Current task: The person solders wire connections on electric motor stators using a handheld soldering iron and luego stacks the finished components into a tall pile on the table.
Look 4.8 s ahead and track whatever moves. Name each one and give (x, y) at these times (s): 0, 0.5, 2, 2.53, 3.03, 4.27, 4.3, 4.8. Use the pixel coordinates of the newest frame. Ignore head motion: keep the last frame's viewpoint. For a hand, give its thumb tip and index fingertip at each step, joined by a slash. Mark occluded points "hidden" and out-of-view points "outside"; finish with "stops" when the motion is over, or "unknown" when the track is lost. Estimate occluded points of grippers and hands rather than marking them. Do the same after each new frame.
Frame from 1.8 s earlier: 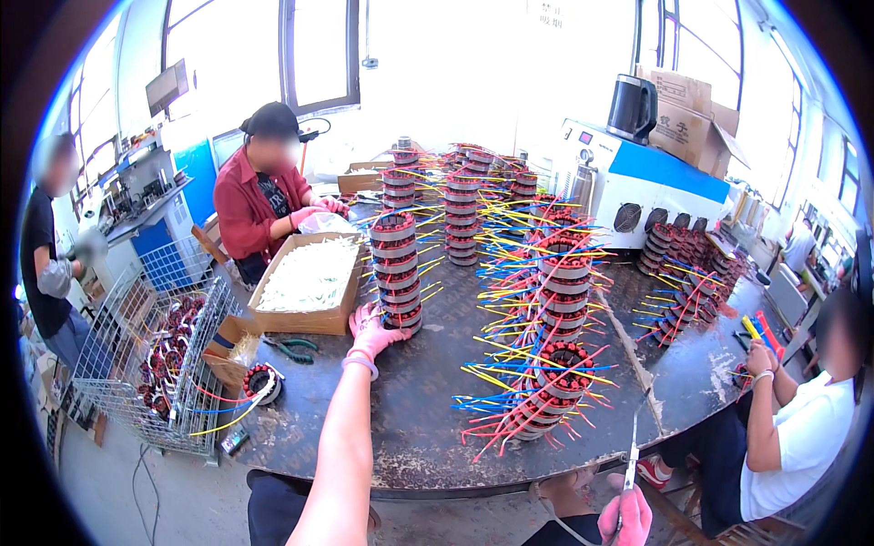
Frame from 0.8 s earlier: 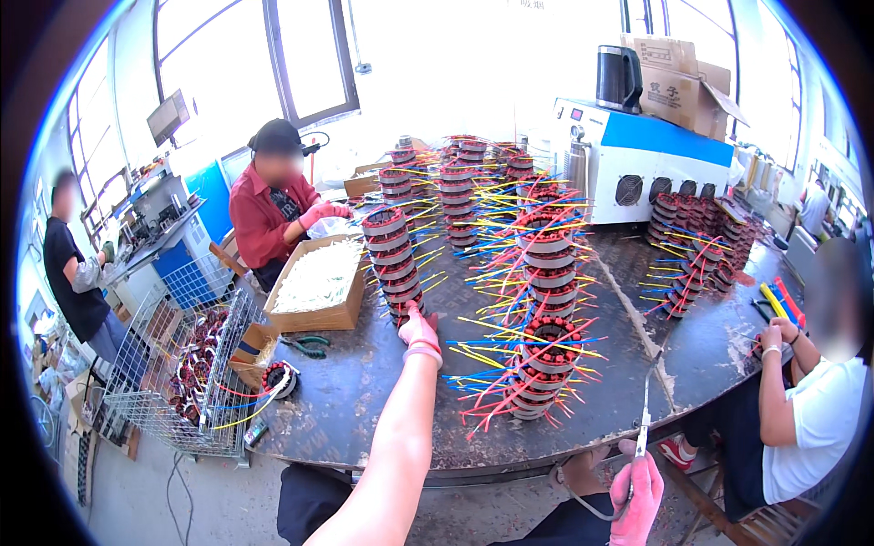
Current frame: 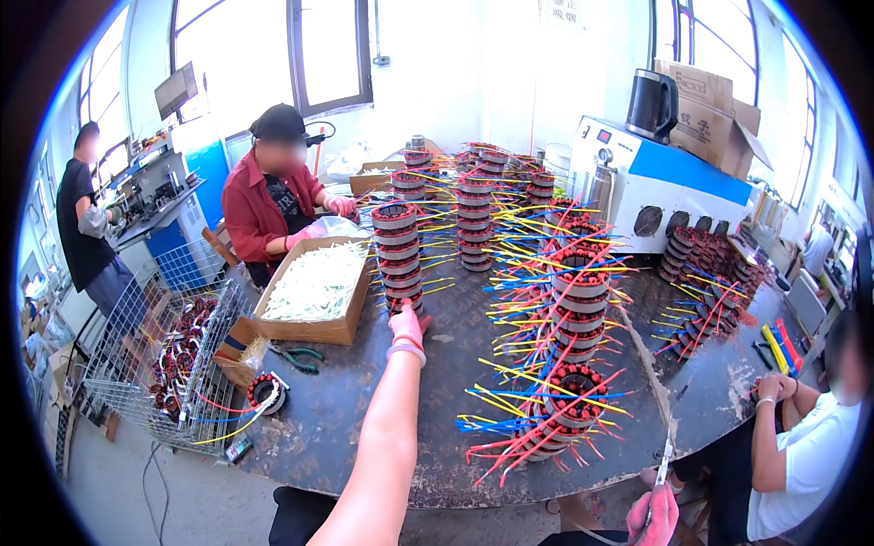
tall stack of wired stators: (399, 259) (401, 242) stops
white-handled soldering torch: (665, 461) (663, 448) (645, 515) (629, 529) outside outside outside outside
ring stator with red, yellow and blue wires: (576, 390) (576, 390) (576, 390) (562, 372) (371, 439) (376, 463) stops
left hand: (403, 294)/(404, 302) (400, 272)/(402, 275) (511, 405)/(516, 354) (560, 414)/(564, 334) (373, 478)/(374, 402) (380, 495)/(378, 431) (378, 494)/(377, 432) (374, 489)/(383, 433)
right hand: (660, 485)/(645, 511) (658, 468)/(645, 491) (639, 536)/(618, 520) outside/(600, 539) outside outside outside outside

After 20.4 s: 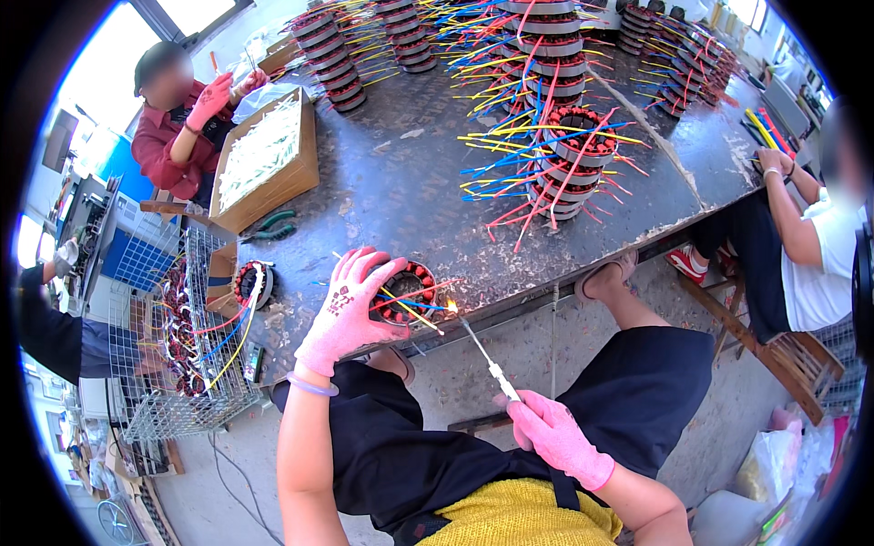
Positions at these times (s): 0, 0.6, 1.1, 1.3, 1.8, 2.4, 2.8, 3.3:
left hand: (401, 331)/(401, 260) (400, 338)/(419, 278) (411, 340)/(444, 304) (412, 339)/(435, 285) (405, 333)/(403, 261) stops

